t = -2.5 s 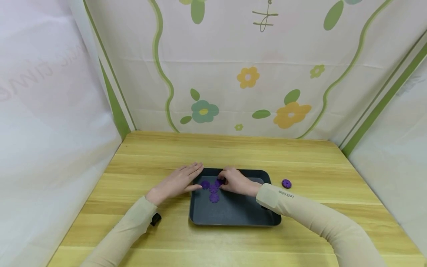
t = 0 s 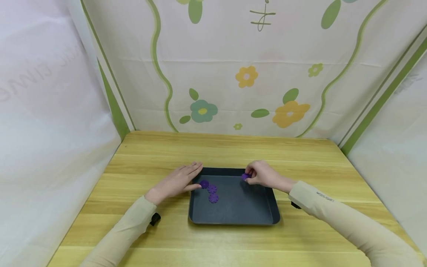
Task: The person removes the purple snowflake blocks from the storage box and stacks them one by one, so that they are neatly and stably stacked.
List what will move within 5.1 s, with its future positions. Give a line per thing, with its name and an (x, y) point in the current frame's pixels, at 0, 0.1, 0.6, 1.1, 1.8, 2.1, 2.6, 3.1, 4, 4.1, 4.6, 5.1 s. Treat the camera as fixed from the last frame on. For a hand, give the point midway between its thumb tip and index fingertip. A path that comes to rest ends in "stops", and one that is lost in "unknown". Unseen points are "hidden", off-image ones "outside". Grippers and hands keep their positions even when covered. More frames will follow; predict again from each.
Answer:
purple snowflake block: (245, 177) (248, 176) (259, 174) (272, 174) (282, 177) (284, 179) stops
right hand: (246, 180) (249, 179) (261, 177) (274, 177) (284, 181) (286, 183) (287, 184) (287, 184) (288, 181) (288, 180) (279, 176) (262, 180)

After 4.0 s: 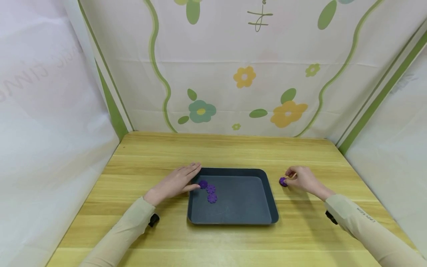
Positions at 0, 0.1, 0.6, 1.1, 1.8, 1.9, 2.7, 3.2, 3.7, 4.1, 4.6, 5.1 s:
right hand: (287, 181) (287, 179) (277, 175) (260, 179) (243, 186) (240, 187) (223, 196) (216, 200) stops

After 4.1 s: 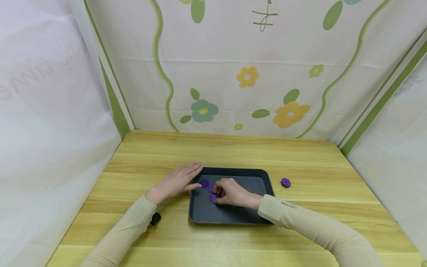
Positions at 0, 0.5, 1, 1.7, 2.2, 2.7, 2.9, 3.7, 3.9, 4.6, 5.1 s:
purple snowflake block: (213, 198) (213, 198) (214, 198) (223, 195) (231, 188) (239, 184) (242, 183) (262, 178) (265, 177) (276, 177) (283, 178)
right hand: (214, 200) (214, 200) (215, 200) (223, 196) (231, 190) (241, 187) (244, 186) (264, 181) (268, 180) (279, 180) (286, 181)

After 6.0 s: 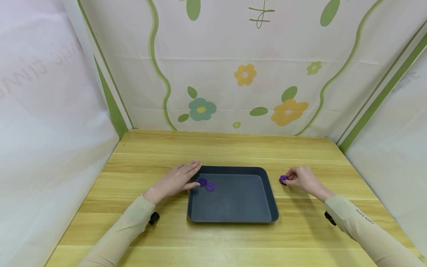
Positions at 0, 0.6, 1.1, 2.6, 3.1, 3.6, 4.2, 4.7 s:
right hand: (287, 182) (287, 181) (287, 177) (243, 177) (229, 181) (219, 184) (212, 187) (210, 188)

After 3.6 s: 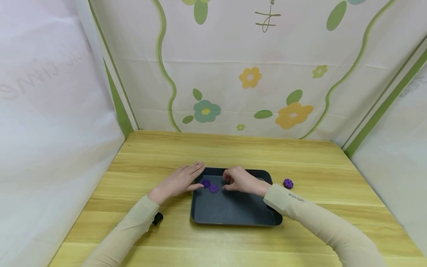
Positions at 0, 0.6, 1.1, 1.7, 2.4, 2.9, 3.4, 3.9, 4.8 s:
purple snowflake block: (213, 189) (213, 189) (213, 189) (213, 188) (214, 188) (215, 189) (217, 190) (225, 187) (250, 177)
right hand: (223, 186) (215, 189) (214, 189) (214, 189) (215, 190) (216, 191) (217, 192) (225, 189) (252, 179)

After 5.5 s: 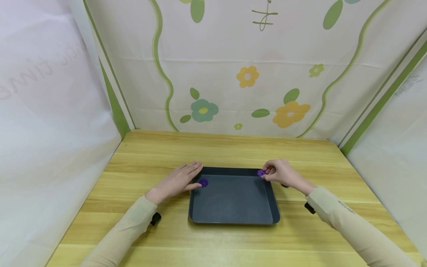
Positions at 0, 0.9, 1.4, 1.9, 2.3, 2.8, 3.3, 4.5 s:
purple snowflake block: (262, 174) (282, 176) (285, 179) (285, 179) (285, 180) (285, 180) (285, 180) hidden
right hand: (264, 176) (285, 180) (289, 182) (289, 183) (289, 183) (289, 183) (290, 183) (262, 175)

